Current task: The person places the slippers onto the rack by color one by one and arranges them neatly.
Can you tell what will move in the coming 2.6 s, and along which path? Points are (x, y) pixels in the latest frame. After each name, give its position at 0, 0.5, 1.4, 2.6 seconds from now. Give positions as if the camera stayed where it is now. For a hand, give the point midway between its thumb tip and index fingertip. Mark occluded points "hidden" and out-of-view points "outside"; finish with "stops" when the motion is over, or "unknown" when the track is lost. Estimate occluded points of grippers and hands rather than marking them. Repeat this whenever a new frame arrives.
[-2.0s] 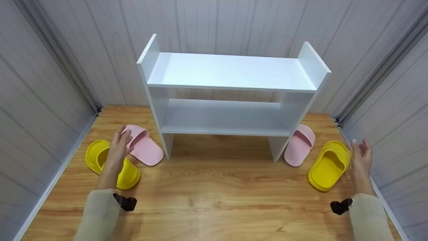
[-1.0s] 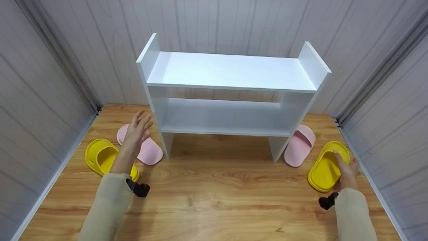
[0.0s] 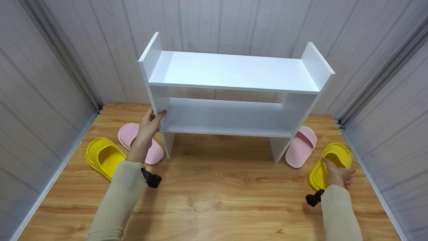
right hand: (338, 162) (335, 162) (340, 161) (332, 152)

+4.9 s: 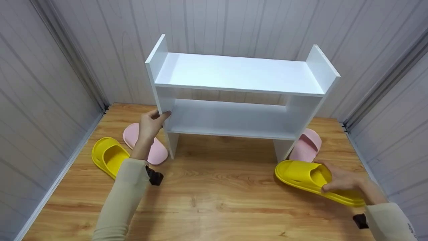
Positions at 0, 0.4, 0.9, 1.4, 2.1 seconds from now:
yellow slipper: (319, 182) (306, 179) (290, 170) (280, 162) (276, 139)
right hand: (315, 175) (303, 172) (289, 164) (280, 156) (277, 135)

